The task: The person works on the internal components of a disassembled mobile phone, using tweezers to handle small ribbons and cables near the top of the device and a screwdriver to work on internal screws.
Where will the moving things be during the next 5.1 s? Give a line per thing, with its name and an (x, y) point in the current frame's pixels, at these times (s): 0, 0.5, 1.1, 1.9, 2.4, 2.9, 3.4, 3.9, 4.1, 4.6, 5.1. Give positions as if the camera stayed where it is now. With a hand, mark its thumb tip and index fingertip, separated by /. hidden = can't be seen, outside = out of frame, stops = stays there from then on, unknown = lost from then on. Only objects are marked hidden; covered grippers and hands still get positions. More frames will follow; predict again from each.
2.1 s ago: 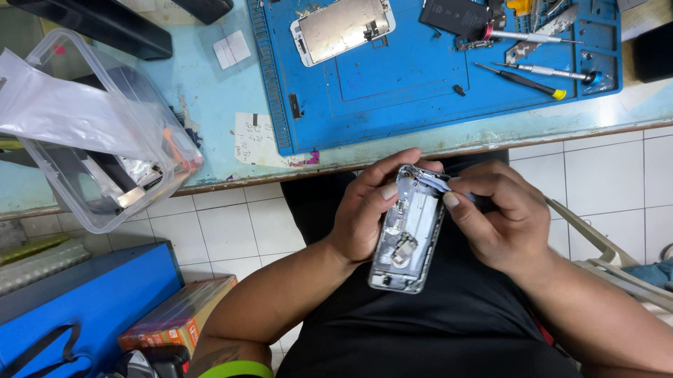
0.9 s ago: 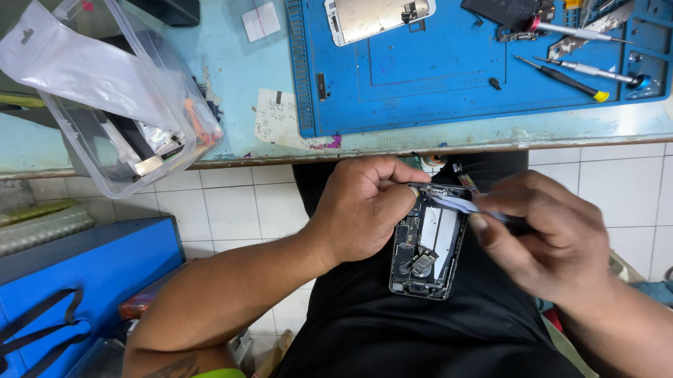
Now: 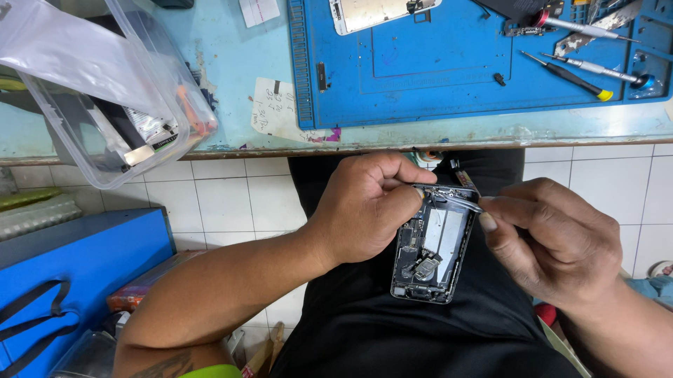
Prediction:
light blue curved tweezers: (466, 204) (461, 210) (470, 211) (466, 212) (469, 213) (468, 215) (464, 217) (461, 213) (460, 212) (458, 212) (482, 211)
right hand: (479, 213)/(491, 203) (475, 220)/(483, 203) (489, 219)/(498, 206) (478, 221)/(490, 211) (477, 223)/(492, 211) (479, 223)/(491, 212) (471, 230)/(488, 221) (471, 232)/(483, 217) (471, 224)/(482, 216) (470, 229)/(479, 217) (489, 223)/(504, 210)

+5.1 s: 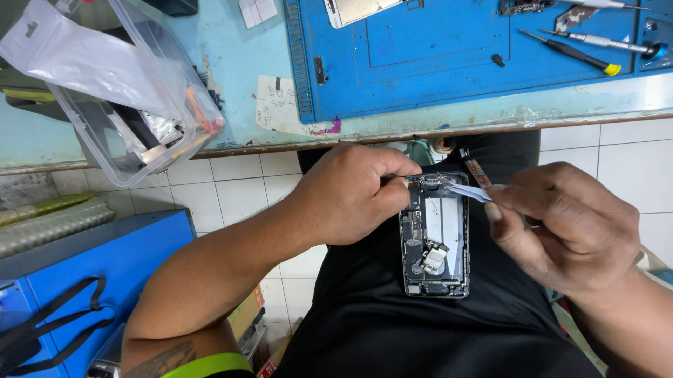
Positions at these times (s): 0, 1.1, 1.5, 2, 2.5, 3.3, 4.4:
opened phone chassis: (435, 234) (435, 251) (436, 254) (438, 257) (435, 258) (438, 238) (441, 244)
light blue curved tweezers: (475, 193) (477, 199) (469, 195) (461, 199) (453, 198) (477, 174) (459, 183)
left hand: (402, 188)/(421, 179) (419, 215)/(431, 194) (423, 216)/(433, 204) (420, 217)/(421, 215) (416, 208)/(411, 221) (411, 194)/(417, 183) (401, 203)/(408, 190)
right hand: (483, 206)/(498, 192) (444, 212)/(457, 191) (441, 209)/(453, 195) (440, 204)/(453, 193) (431, 197)/(448, 194) (459, 199)/(456, 183) (446, 200)/(449, 198)

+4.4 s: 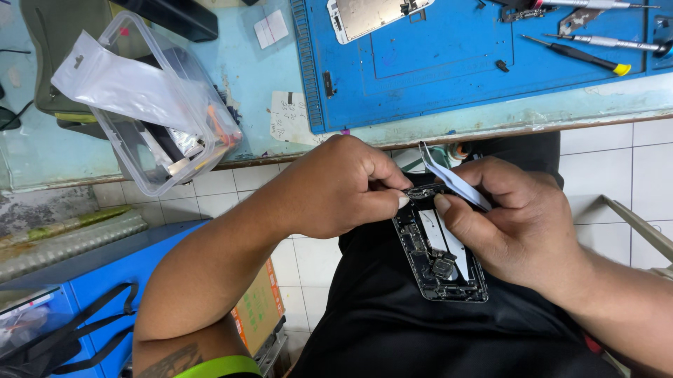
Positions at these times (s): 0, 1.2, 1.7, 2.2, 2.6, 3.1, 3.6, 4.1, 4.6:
opened phone chassis: (440, 243) (439, 223) (432, 220) (428, 221) (426, 222) (424, 218) (417, 219) (412, 221) (411, 220)
light blue curved tweezers: (456, 183) (471, 149) (470, 148) (477, 146) (477, 150) (464, 148) (459, 191) (435, 194) (427, 193)
left hand: (398, 203)/(407, 191) (402, 187)/(415, 160) (400, 176)/(414, 156) (401, 180)/(409, 159) (402, 178)/(410, 163) (406, 189)/(414, 157) (407, 198)/(406, 149) (401, 206)/(403, 161) (401, 202)/(405, 163)
right hand: (444, 199)/(447, 198) (457, 172)/(453, 164) (454, 173)/(453, 166) (458, 174)/(457, 167) (458, 177)/(456, 166) (452, 171)/(452, 162) (466, 198)/(470, 181) (450, 197)/(446, 186) (445, 195)/(433, 187)

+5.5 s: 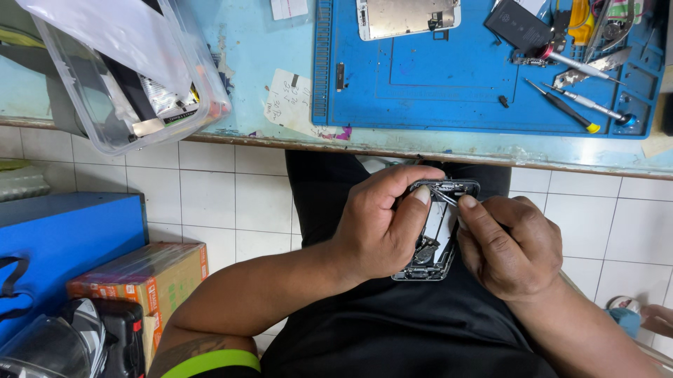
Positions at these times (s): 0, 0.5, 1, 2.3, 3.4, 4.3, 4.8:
opened phone chassis: (435, 230) (433, 225) (437, 226) (437, 229) (452, 227) (438, 215) (441, 224)
light blue curved tweezers: (450, 201) (456, 199) (451, 195) (450, 193) (529, 223) (479, 162) (461, 172)
left hand: (425, 191)/(441, 177) (424, 182)/(438, 173) (428, 186)/(444, 173) (431, 187)/(444, 176) (440, 203)/(447, 193) (430, 182)/(445, 152) (438, 194)/(452, 150)
right hand: (462, 205)/(466, 195) (472, 208)/(474, 196) (463, 205)/(466, 192) (460, 205)/(464, 191) (490, 223)/(520, 205) (451, 176)/(462, 166) (448, 183)/(453, 161)

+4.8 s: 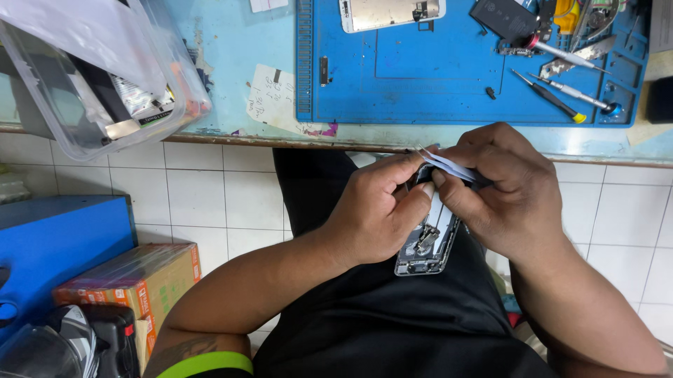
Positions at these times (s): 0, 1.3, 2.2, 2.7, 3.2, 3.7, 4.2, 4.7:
opened phone chassis: (431, 220) (434, 223) (442, 227) (442, 223) (446, 225) (453, 227) (445, 219) (436, 215)
light blue curved tweezers: (450, 166) (452, 158) (490, 174) (497, 175) (494, 171) (508, 172) (505, 185) (497, 176)
left hand: (428, 190)/(441, 143) (416, 188)/(441, 153) (420, 196)/(447, 160) (439, 189)/(440, 182) (442, 189)/(450, 174) (453, 199)/(458, 176) (449, 191)/(459, 165) (434, 182)/(444, 161)
right hand: (437, 178)/(441, 155) (445, 171)/(445, 161) (469, 195)/(467, 172) (468, 191)/(477, 171) (466, 190)/(473, 175) (467, 193)/(475, 179) (465, 207)/(474, 178) (461, 195)/(473, 164)

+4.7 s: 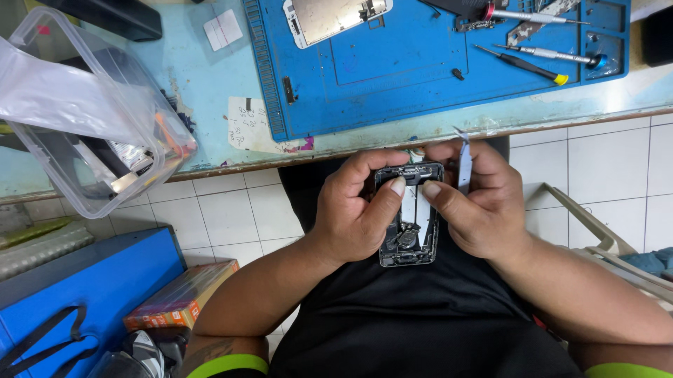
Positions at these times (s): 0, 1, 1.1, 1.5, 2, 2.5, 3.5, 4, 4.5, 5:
opened phone chassis: (409, 214) (411, 218) (410, 218) (411, 222) (408, 224) (407, 224) (421, 221) stops
light blue curved tweezers: (465, 164) (463, 165) (466, 167) (444, 182) (442, 204) (437, 191) (451, 176) stops
left hand: (400, 183)/(404, 160) (399, 192)/(405, 157) (398, 191)/(404, 156) (400, 189)/(408, 163) (398, 192)/(409, 163) (396, 187)/(400, 156) (401, 197)/(409, 161) stops
right hand: (433, 189)/(437, 156) (429, 184)/(437, 153) (428, 183)/(441, 160) (423, 188)/(432, 176) (424, 190)/(428, 179) (427, 190)/(428, 180) (436, 179)/(441, 178) (430, 185)/(445, 173) (429, 185)/(438, 182) (424, 183)/(437, 176)

